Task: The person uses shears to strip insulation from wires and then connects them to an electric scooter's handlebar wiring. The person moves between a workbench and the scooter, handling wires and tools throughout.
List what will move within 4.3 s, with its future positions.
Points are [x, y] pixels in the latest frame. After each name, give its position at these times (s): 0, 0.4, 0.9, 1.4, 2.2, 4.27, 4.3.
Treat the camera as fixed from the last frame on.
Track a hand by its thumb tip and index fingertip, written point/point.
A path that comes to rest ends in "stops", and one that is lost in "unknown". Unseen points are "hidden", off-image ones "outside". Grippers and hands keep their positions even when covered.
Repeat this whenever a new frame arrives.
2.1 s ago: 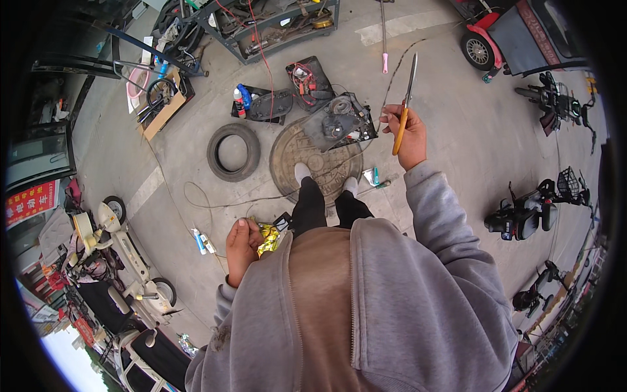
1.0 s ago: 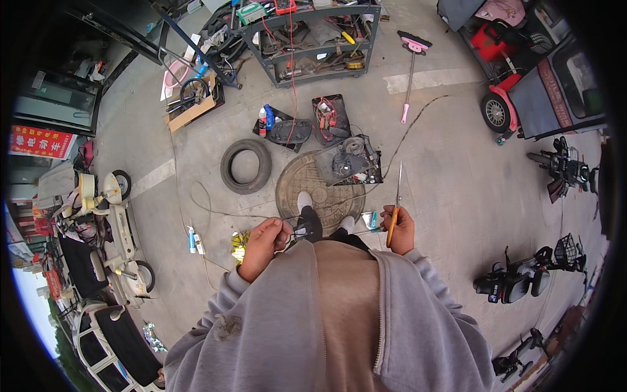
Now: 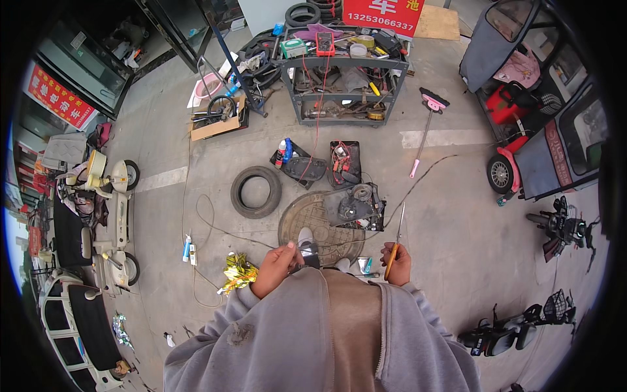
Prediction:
orange-handled shears: [397, 243] [397, 246] [396, 247] [395, 250] [391, 249] [208, 138] [208, 135]
small black module with white label and lead: [307, 251] [307, 257] [313, 250] [307, 264] [305, 265] [148, 154] [147, 149]
left hand: [291, 243]/[301, 262] [292, 246]/[302, 265] [289, 248]/[303, 266] [291, 255]/[302, 274] [289, 258]/[301, 274] [133, 165]/[144, 170] [134, 158]/[145, 163]
right hand: [385, 253]/[385, 246] [385, 256]/[386, 247] [384, 258]/[386, 249] [384, 256]/[384, 250] [381, 257]/[381, 251] [201, 147]/[211, 138] [200, 143]/[211, 133]

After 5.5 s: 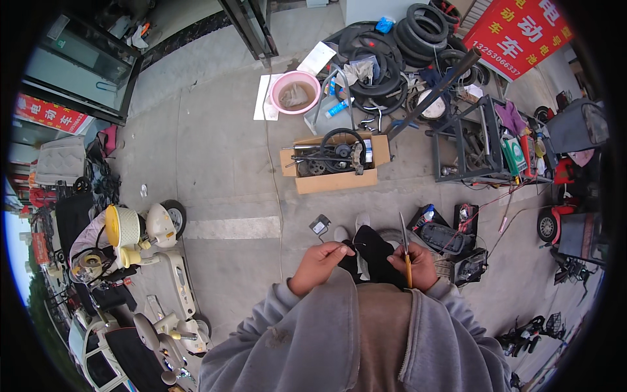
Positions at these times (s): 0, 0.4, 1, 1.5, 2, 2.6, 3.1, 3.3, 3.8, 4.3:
orange-handled shears: [407, 253] [363, 256] [390, 251] [420, 272] [413, 281] [436, 292] [468, 306] [473, 303] [441, 281] [435, 282]
small black module with white label and lead: [319, 225] [356, 237] [354, 231] [406, 260] [402, 284] [436, 274] [474, 296] [465, 284] [453, 268] [439, 254]
left hand: [344, 249]/[350, 253] [351, 257]/[359, 257] [364, 255]/[365, 262] [407, 274]/[404, 278] [401, 293]/[400, 296] [419, 290]/[412, 296] [468, 303]/[468, 301] [485, 297]/[483, 299] [475, 221]/[474, 220] [457, 207]/[460, 205]
right hand: [390, 260]/[398, 260] [365, 264]/[368, 253] [390, 262]/[394, 251] [414, 276]/[420, 272] [413, 288]/[414, 280] [431, 300]/[437, 292] [464, 306]/[464, 297] [473, 299]/[470, 297] [443, 274]/[440, 275] [437, 272]/[434, 274]

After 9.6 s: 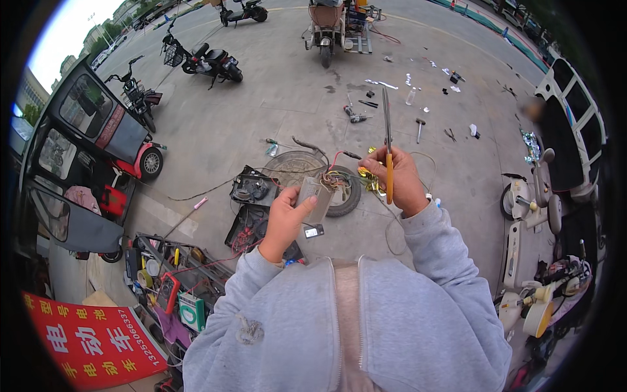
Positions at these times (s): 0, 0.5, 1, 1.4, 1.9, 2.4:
orange-handled shears: [389, 150] [365, 149] [362, 151] [361, 152] [336, 171] [338, 177]
small black module with white label and lead: [313, 231] [309, 239] [304, 217] [296, 229] stops
silver controller box with colored wires: [313, 200] [318, 206] [302, 195] [300, 190] [296, 187] [302, 197]
left hand: [314, 200]/[312, 189] [315, 208]/[316, 196] [301, 206]/[301, 184] [300, 200]/[298, 182] [301, 196]/[293, 181] [306, 208]/[296, 189]
right hand: [365, 160]/[369, 161] [353, 163]/[359, 165] [343, 170]/[345, 171] [342, 169]/[344, 167] [325, 181]/[342, 182] [327, 194]/[333, 187]

